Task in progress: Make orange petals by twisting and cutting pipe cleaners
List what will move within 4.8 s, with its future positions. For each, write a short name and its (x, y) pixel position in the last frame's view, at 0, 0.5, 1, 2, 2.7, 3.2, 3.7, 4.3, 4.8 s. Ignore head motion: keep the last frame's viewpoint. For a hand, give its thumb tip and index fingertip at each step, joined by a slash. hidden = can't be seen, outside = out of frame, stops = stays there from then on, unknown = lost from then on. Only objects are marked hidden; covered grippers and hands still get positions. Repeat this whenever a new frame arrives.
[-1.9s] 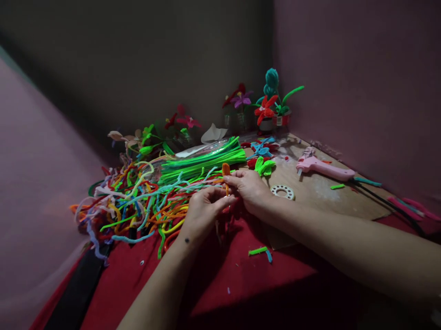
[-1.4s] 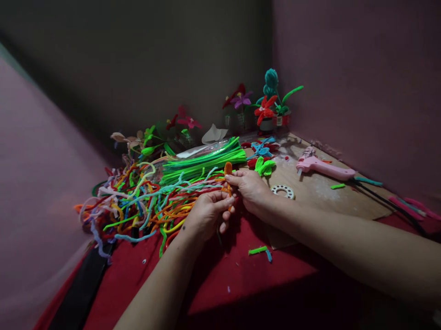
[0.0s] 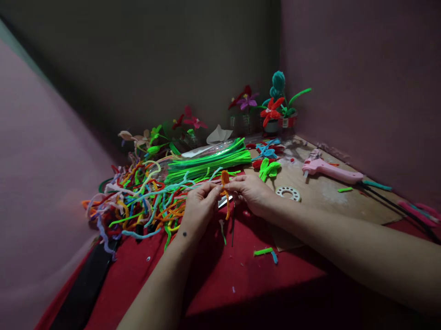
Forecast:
orange pipe cleaner petal: (225, 180) (226, 179) (229, 178) (234, 174) (233, 177) (235, 163) (235, 163) (228, 177) (227, 180)
scissors with red and yellow handles: (221, 203) (221, 203) (221, 203) (199, 218) (198, 189) (196, 166) (208, 184) (214, 187) (215, 190)
left hand: (226, 188)/(225, 195) (222, 189)/(224, 191) (195, 192)/(195, 197) (192, 226)/(191, 222) unknown
right hand: (224, 187)/(228, 190) (224, 187)/(230, 191) (227, 184)/(235, 189) (233, 180)/(233, 179) (230, 185)/(234, 182) (232, 171)/(234, 171) (235, 168)/(238, 167) (234, 176)/(236, 173) (232, 180)/(233, 177)

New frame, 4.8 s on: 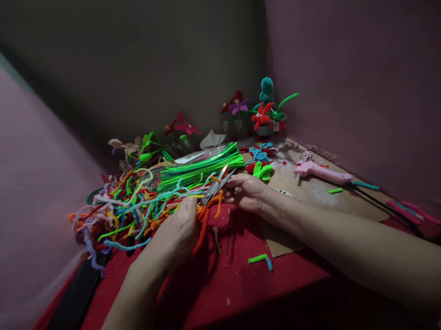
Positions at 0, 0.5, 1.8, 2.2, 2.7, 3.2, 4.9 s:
orange pipe cleaner petal: (220, 187) (219, 189) (227, 173) (215, 186) (219, 194) (221, 181) (257, 168)
scissors with red and yellow handles: (207, 197) (208, 201) (197, 225) (203, 218) stops
left hand: (195, 221)/(201, 213) (197, 220)/(201, 219) (187, 243)/(182, 238) (207, 198)/(210, 197) (214, 192)/(215, 195) (229, 201)/(225, 211) unknown
right hand: (224, 186)/(225, 183) (222, 191)/(229, 187) (226, 179)/(228, 182) (217, 198)/(220, 201) (215, 208)/(222, 213) (215, 190)/(217, 192) (203, 252)/(219, 250)

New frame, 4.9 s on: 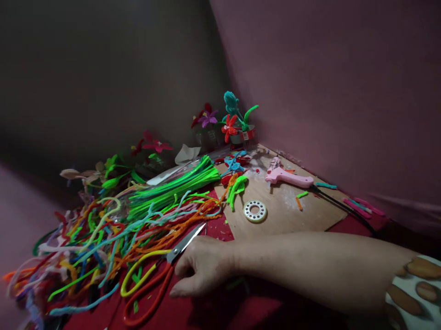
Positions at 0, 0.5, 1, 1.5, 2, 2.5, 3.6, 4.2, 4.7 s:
long orange pipe cleaner: hidden hidden (190, 218) (180, 220) (176, 203) (190, 205) (169, 206) (156, 215) (145, 217)
right hand: (172, 298)/(192, 288) (174, 302)/(194, 293) (174, 309)/(194, 298) (174, 303)/(196, 295) (177, 201)/(173, 208) (198, 177)/(200, 177) (216, 148)/(212, 149) (207, 177)/(206, 171) (206, 171)/(205, 167)

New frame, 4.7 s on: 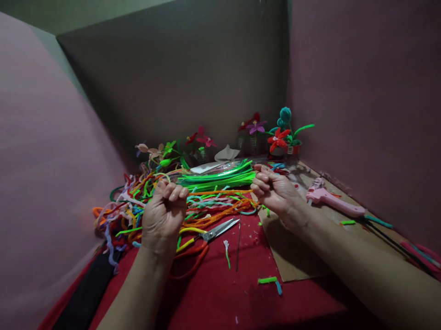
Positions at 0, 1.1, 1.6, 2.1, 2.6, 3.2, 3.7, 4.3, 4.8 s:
long orange pipe cleaner: (217, 192) (236, 192) (228, 190) (218, 197) (225, 200) (223, 202) (221, 202) (220, 205) (218, 208)
left hand: (166, 182)/(166, 184) (222, 197)/(224, 193) (230, 206)/(227, 191) (218, 202)/(224, 198) (224, 202)/(222, 203) (222, 199)/(226, 196) (225, 202)/(226, 201) (224, 205)/(225, 208) (211, 194)/(207, 198)
right hand: (259, 171)/(261, 167) (239, 187)/(234, 187) (238, 199)/(230, 196) (242, 184)/(235, 187) (238, 190)/(230, 191) (229, 207)/(224, 214) (228, 214)/(225, 222) (227, 213)/(232, 224) (227, 216)/(234, 230)

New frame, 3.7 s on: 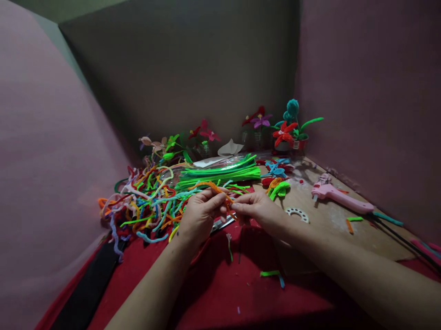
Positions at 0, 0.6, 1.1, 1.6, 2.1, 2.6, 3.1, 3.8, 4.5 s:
long orange pipe cleaner: (225, 194) (223, 197) (222, 199) (219, 195) (226, 203) (225, 201) (224, 201) (224, 200) (227, 202)
left hand: (228, 195)/(229, 194) (227, 197)/(228, 201) (214, 187)/(210, 191) (212, 189)/(211, 190) (228, 196)/(227, 208) (230, 200)/(229, 209) (229, 200)/(230, 205) stops
right hand: (231, 207)/(228, 215) (231, 206)/(235, 217) (230, 209)/(237, 223) (229, 208)/(238, 220) (236, 199)/(229, 212) (232, 214)/(232, 222) (235, 208)/(227, 213) (233, 208)/(229, 213) (233, 213)/(237, 214)

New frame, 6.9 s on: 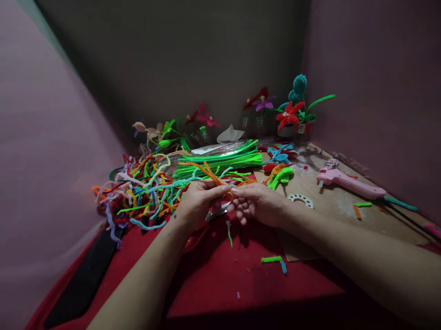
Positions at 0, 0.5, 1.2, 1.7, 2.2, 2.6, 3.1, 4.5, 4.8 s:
long orange pipe cleaner: (222, 184) (222, 184) (222, 182) (222, 181) (222, 182) (222, 182) (223, 186) (226, 185) (231, 181)
right hand: (231, 194)/(228, 200) (233, 196)/(239, 194) (232, 196)/(228, 208) (230, 196)/(229, 204) (228, 194)/(228, 203) (232, 199)/(230, 209) (232, 200)/(241, 210) (233, 198)/(236, 203) (235, 190)/(237, 194)

